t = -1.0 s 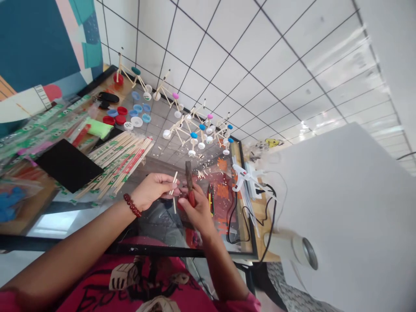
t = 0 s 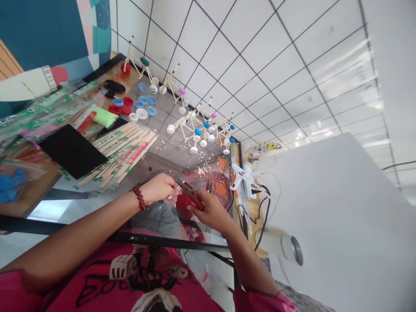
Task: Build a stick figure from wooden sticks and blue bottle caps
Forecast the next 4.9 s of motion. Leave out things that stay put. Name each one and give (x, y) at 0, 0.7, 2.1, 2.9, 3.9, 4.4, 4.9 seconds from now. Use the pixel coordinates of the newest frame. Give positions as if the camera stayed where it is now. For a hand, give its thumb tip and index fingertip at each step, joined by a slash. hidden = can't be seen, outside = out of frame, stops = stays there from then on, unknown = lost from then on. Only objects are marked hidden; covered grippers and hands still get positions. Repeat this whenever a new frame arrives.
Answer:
red-handled pliers: (192, 195) (190, 193) (190, 179) (194, 182) hidden hidden (215, 186)
short wooden stick: (176, 192) (175, 190) (170, 168) (176, 172) (178, 176) (180, 179) (178, 173)
short cut wooden stick: hidden hidden (171, 169) (178, 173) (181, 177) (181, 181) (163, 205)
left hand: (184, 195)/(180, 196) (181, 191)/(175, 200) (179, 168)/(177, 166) (184, 177)/(178, 172) (187, 183)/(178, 176) (187, 187)/(181, 181) (185, 177)/(179, 172)
right hand: (189, 207)/(192, 202) (197, 207)/(191, 197) (193, 190)/(196, 169) (182, 187)/(184, 184) (171, 185)/(179, 171) (168, 190)/(176, 171) (184, 180)/(182, 178)

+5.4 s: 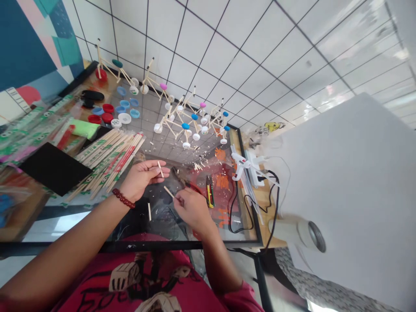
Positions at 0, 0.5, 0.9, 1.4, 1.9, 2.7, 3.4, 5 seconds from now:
short wooden stick: (161, 169) (164, 173) (165, 174) (153, 164) (156, 168) (154, 171) stops
medium-length wooden stick: (170, 194) (168, 176) (168, 177) (171, 197) stops
left hand: (168, 170)/(165, 165) (174, 174)/(168, 170) (174, 177)/(166, 175) (156, 165)/(155, 160) (153, 169)/(154, 165) (130, 163)/(126, 166) (126, 162)/(121, 164) (130, 141)/(132, 153)
right hand: (176, 197)/(175, 202) (170, 180)/(169, 182) (167, 186)/(166, 186) (174, 198)/(174, 198) (186, 183)/(187, 178) (192, 182)/(193, 179) (177, 187)/(170, 184) (152, 217)/(138, 221)

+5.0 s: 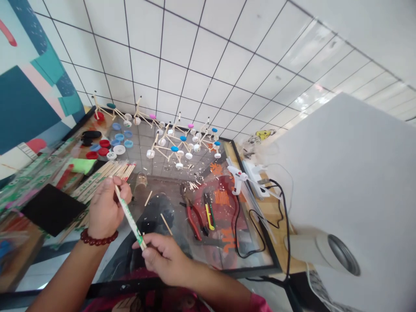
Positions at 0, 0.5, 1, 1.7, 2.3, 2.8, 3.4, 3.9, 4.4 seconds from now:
short wooden stick: (149, 198) (149, 198) (149, 198) (149, 198) (149, 198) (149, 198) (149, 198) (150, 196) (156, 208)
wooden chopstick: (129, 215) (141, 203) (149, 196) (183, 210) (171, 214) (162, 221) (155, 234) (156, 246) (156, 240)
wooden chopstick: (131, 215) (143, 203) (152, 195) (184, 212) (172, 215) (163, 223) (158, 240) (159, 242) (156, 239)
clear green-printed chopstick wrapper: (135, 228) (145, 223) (153, 221) (74, 217) outside hidden hidden hidden hidden
left hand: (117, 175)/(121, 185) (143, 190)/(146, 203) (154, 202)/(159, 216) unknown
right hand: (141, 251)/(131, 255) (148, 243)/(143, 248) (156, 233)/(151, 239) (192, 203)/(187, 207) (187, 199)/(183, 207) (166, 207)/(167, 213) (157, 215)/(166, 225) (153, 220)/(165, 231) (153, 218)/(156, 223)

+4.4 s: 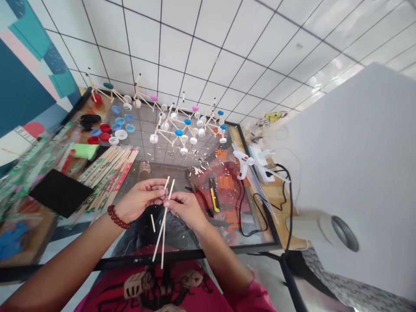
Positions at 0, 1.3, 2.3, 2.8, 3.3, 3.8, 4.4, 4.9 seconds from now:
short wooden stick: (162, 192) (166, 194) (163, 196) (160, 196) (157, 191) (161, 197) (167, 193) (166, 201)
wooden chopstick: (163, 221) (163, 233) stops
wooden chopstick: (163, 220) (158, 226) (208, 189) (162, 166) (153, 163) (161, 168) (182, 170) (179, 178)
left hand: (170, 193)/(166, 186) (177, 202)/(173, 202) (163, 189)/(157, 187) (167, 192)/(165, 189) (164, 183)/(159, 181) (170, 189)/(164, 187) (173, 198)/(170, 180) (175, 205)/(172, 201)
right hand: (160, 201)/(163, 206) (172, 189)/(169, 190) (215, 215)/(210, 208) (163, 214)/(154, 214) (153, 224)/(156, 218) (162, 201)/(166, 199) (167, 193)/(169, 194) (164, 193)/(170, 196)

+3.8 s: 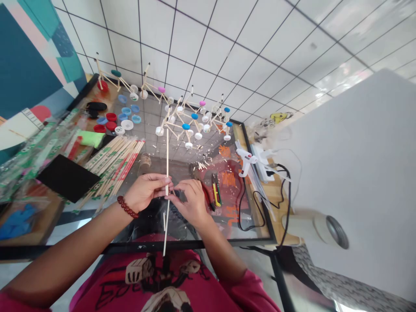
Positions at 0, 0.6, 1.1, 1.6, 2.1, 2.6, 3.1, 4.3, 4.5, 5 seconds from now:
red-handled pliers: (203, 189) hidden hidden hidden hidden (200, 189) (198, 195) (190, 200) (190, 200) (189, 194)
wooden chopstick: (168, 160) (188, 164) (185, 170) (175, 161) (177, 159) (176, 157) (178, 163) (191, 167) (191, 167) (192, 162)
left hand: (176, 181)/(170, 179) (178, 190)/(175, 172) (181, 196)/(177, 193) (180, 186)/(174, 187) (181, 185)/(175, 185) (179, 181)/(173, 182) (181, 184)/(174, 186) (175, 192)/(171, 201) (174, 190)/(170, 203) (174, 188)/(171, 200)
right hand: (167, 193)/(171, 190) (173, 185)/(173, 186) (170, 184)/(175, 188) (167, 196)/(176, 173) (178, 196)/(189, 175) (202, 201)/(207, 203) (209, 220)/(195, 201) (208, 227)/(185, 208) (207, 226)/(186, 214) (201, 213)/(188, 197)

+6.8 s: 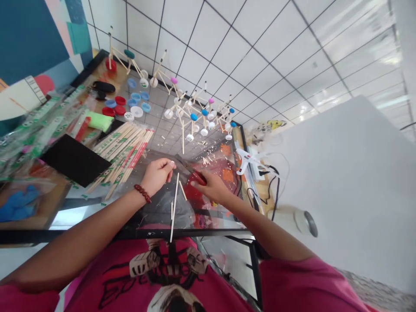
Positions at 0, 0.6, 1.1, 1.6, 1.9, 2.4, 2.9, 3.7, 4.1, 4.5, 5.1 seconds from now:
red-handled pliers: (192, 172) (200, 179) (215, 187) (215, 187) (215, 187) (215, 187) (215, 187) hidden hidden hidden hidden
short wooden stick: hidden (168, 162) (171, 158) (165, 156) (175, 171) (181, 178) (178, 178) (170, 164) (173, 168) (179, 179) (180, 180)
wooden chopstick: (183, 137) (183, 137) (185, 136) (185, 156) (191, 163) (191, 163) (191, 163) (191, 163) (200, 160) (198, 162) (191, 163)
short cut wooden stick: hidden (171, 164) (173, 162) (168, 158) (177, 171) (179, 180) (179, 179) (172, 167) (175, 171) (179, 182) (180, 183)
right hand: (193, 184)/(195, 180) (193, 191)/(202, 181) (184, 152)/(191, 152) (182, 175)/(182, 177) (172, 184)/(181, 160) (170, 188)/(171, 169) (170, 188)/(174, 161) (181, 177)/(182, 179) (189, 169)/(188, 173) (183, 174)/(185, 175) (182, 175)/(185, 174)

